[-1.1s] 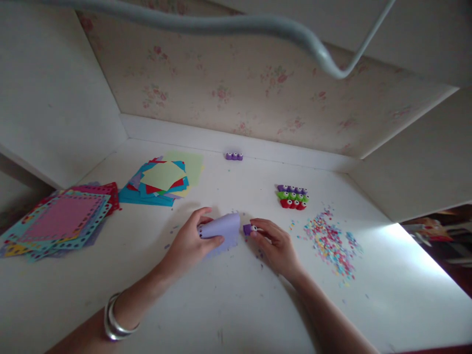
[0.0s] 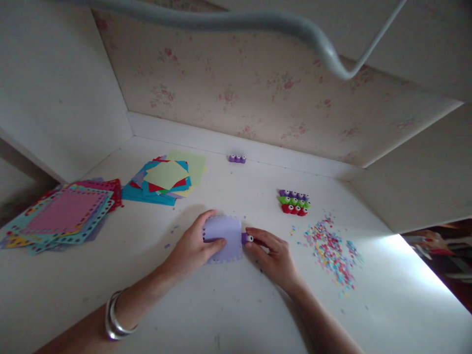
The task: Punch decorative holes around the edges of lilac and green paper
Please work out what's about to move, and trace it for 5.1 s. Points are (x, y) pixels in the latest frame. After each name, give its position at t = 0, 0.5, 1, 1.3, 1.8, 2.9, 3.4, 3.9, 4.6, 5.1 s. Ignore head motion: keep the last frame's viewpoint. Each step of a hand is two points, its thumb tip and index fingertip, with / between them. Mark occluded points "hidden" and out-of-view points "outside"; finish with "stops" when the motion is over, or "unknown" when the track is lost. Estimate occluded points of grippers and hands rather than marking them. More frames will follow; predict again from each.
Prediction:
purple craft punch: (246, 238) (246, 238) (242, 242) (237, 247) (235, 248) (237, 249) (236, 249) (236, 249) (237, 248) (242, 249)
left hand: (223, 238)/(217, 212) (222, 238)/(217, 213) (223, 240)/(217, 214) (223, 245)/(221, 215) (226, 254)/(229, 238) (227, 259)/(230, 243) (228, 259)/(229, 244) (226, 260)/(229, 245) (227, 261)/(231, 245) (221, 255)/(225, 243)
right hand: (248, 244)/(245, 233) (249, 245)/(245, 234) (246, 250)/(240, 240) (244, 252)/(235, 242) (247, 254)/(236, 248) (237, 236)/(229, 228) (239, 236)/(230, 229) (238, 238)/(227, 232) (236, 240)/(226, 230) (243, 250)/(240, 241)

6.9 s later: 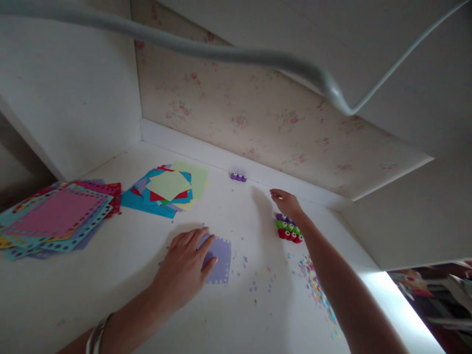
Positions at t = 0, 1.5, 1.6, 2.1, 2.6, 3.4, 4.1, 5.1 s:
lilac paper square: (219, 259) (216, 264) (215, 263) (215, 263) (215, 264) (214, 272) (212, 275) (220, 278)
purple craft punch: (244, 178) (241, 252) (240, 252) (239, 252) (238, 254) (231, 267) (227, 269) (228, 273)
left hand: (213, 257)/(216, 240) (217, 257)/(220, 237) (217, 256)/(220, 237) (217, 257)/(220, 239) (217, 257)/(219, 240) (215, 263)/(220, 243) (215, 264)/(219, 242) (217, 281)/(224, 264)
right hand: (275, 196)/(270, 192) (244, 257)/(241, 244) (244, 258)/(241, 245) (244, 258)/(240, 246) (243, 260)/(238, 249) (239, 274)/(230, 266) (234, 277)/(228, 267) (230, 261)/(222, 251)

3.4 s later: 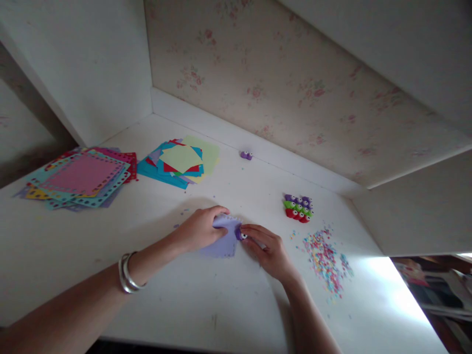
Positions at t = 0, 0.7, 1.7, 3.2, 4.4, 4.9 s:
purple craft punch: (240, 234) (237, 235) (238, 238) (245, 242) (310, 194) (302, 196)
left hand: (225, 230)/(229, 214) (224, 232)/(228, 214) (227, 246)/(233, 232) (226, 245)/(234, 231) (224, 238)/(228, 222) (224, 237)/(227, 220)
right hand: (247, 241)/(239, 233) (242, 243)/(237, 234) (239, 230)/(232, 221) (246, 233)/(238, 222) (312, 193)/(309, 191) (309, 192)/(301, 191)

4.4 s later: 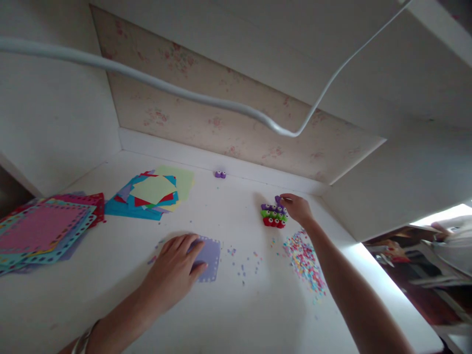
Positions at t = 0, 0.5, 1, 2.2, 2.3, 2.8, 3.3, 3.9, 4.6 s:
purple craft punch: (223, 175) (223, 175) (223, 175) (226, 242) (226, 242) (223, 247) (218, 253) stops
left hand: (202, 262)/(205, 245) (203, 262)/(205, 243) (201, 264)/(206, 239) (204, 248)/(202, 228) (204, 248)/(202, 228) (204, 250)/(203, 228) (205, 257)/(208, 232) (208, 266)/(210, 249) (210, 262)/(209, 249)
right hand: (280, 200)/(278, 198) (280, 199)/(274, 199) (226, 182)/(221, 172) (230, 246)/(228, 238) (230, 248)/(228, 239) (226, 252)/(223, 245) (225, 252)/(218, 247) (223, 245)/(217, 242) (220, 243)/(213, 240)

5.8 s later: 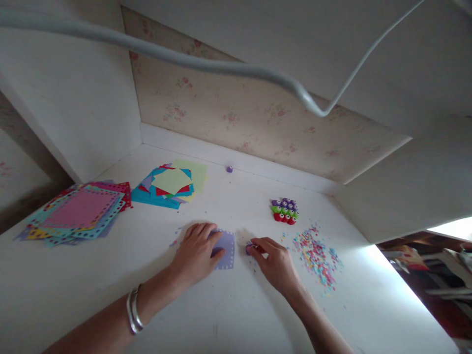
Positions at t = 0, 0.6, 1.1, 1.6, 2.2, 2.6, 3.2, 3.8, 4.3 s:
lilac paper square: (224, 249) (224, 249) (224, 249) (224, 249) (221, 251) (222, 253) (222, 253) (223, 261) (224, 264)
purple craft punch: (250, 248) (286, 194) (280, 199) stops
purple craft punch: (229, 169) (229, 169) (229, 169) (232, 181) (236, 203) (236, 227) (235, 228) (229, 236) (226, 238)
left hand: (222, 249)/(224, 236) (221, 249)/(223, 235) (221, 249)/(224, 234) (219, 244)/(220, 229) (219, 238)/(221, 231) (221, 239)/(215, 248) (221, 239)/(215, 248) (223, 246)/(224, 232) (225, 254)/(225, 240)
right hand: (252, 247)/(249, 244) (288, 194)/(286, 189) (282, 191)/(276, 188) unknown

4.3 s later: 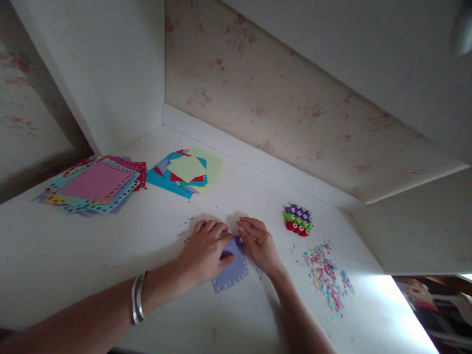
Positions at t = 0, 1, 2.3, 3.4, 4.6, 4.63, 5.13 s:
lilac paper square: (231, 265) (231, 267) (228, 253) (242, 231) (250, 228) stops
purple craft punch: (240, 241) (237, 243) (301, 199) (299, 207) stops
left hand: (233, 256)/(235, 241) (234, 256)/(234, 241) (225, 241)/(230, 232) (237, 227)/(231, 227) (239, 235)/(233, 236) (239, 235)/(233, 236) (238, 233)/(235, 225)
right hand: (242, 229)/(236, 222) (239, 234)/(231, 225) (302, 202)/(297, 200) (249, 241)/(246, 252) (258, 239)/(250, 245) (259, 238)/(250, 244) (273, 233)/(261, 231)

